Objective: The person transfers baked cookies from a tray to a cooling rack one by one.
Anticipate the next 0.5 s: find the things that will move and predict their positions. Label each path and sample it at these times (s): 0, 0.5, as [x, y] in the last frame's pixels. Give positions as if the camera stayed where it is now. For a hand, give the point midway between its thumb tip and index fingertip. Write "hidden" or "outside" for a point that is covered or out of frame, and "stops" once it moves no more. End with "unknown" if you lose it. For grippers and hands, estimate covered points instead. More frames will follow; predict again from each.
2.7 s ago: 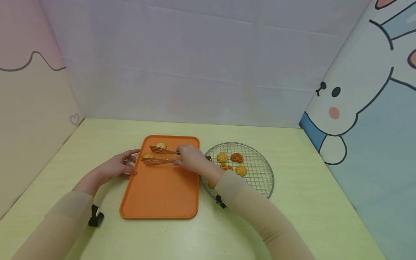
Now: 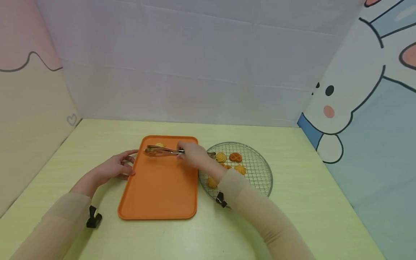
metal tongs: [179, 152] [186, 147]
right hand: [176, 155] [182, 150]

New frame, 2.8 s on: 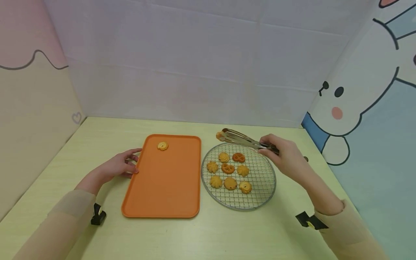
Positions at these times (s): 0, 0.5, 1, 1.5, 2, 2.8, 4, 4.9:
metal tongs: [261, 146] [283, 156] [284, 161] [286, 165] [287, 165] [285, 169] [280, 167] [259, 157]
flower-shaped swirl cookie: [221, 136] [244, 142] [249, 149] [254, 155] [255, 155] [254, 162] stops
right hand: [258, 148] [278, 157] [280, 163] [282, 166] [282, 166] [280, 170] [274, 166] [254, 158]

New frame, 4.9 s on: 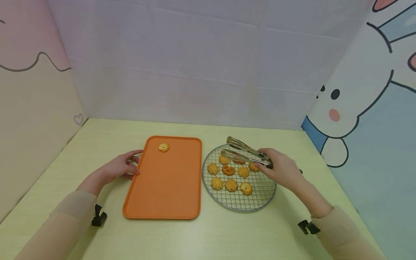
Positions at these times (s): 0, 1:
metal tongs: [260, 158] [222, 148]
right hand: [255, 158] [220, 150]

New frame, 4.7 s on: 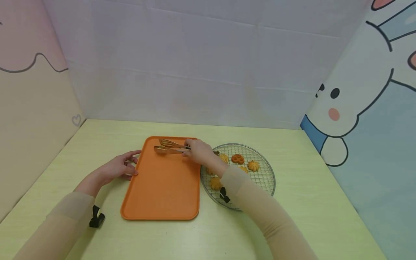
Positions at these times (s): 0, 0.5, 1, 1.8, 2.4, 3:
metal tongs: [186, 149] [192, 147] [196, 149] [196, 153] [200, 154] [205, 147]
round cookie with center hole: [162, 147] [171, 154] [171, 154] [170, 154] [173, 155] [175, 147]
right hand: [182, 152] [188, 149] [190, 152] [192, 157] [195, 157] [200, 150]

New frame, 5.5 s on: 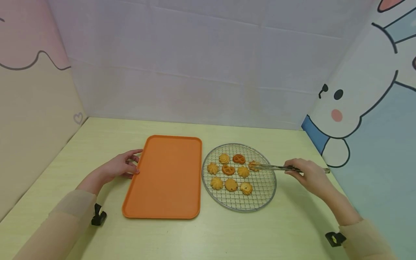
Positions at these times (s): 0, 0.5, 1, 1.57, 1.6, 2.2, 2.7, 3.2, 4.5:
metal tongs: [288, 168] [291, 174] [291, 178] [289, 179] [290, 179] [289, 167] [286, 154] [283, 147] [278, 149]
round cookie with center hole: [255, 167] [259, 175] [259, 179] [259, 185] stops
right hand: [285, 171] [287, 177] [287, 180] [286, 181] [286, 181] [285, 168] [281, 154] [278, 146] [279, 142]

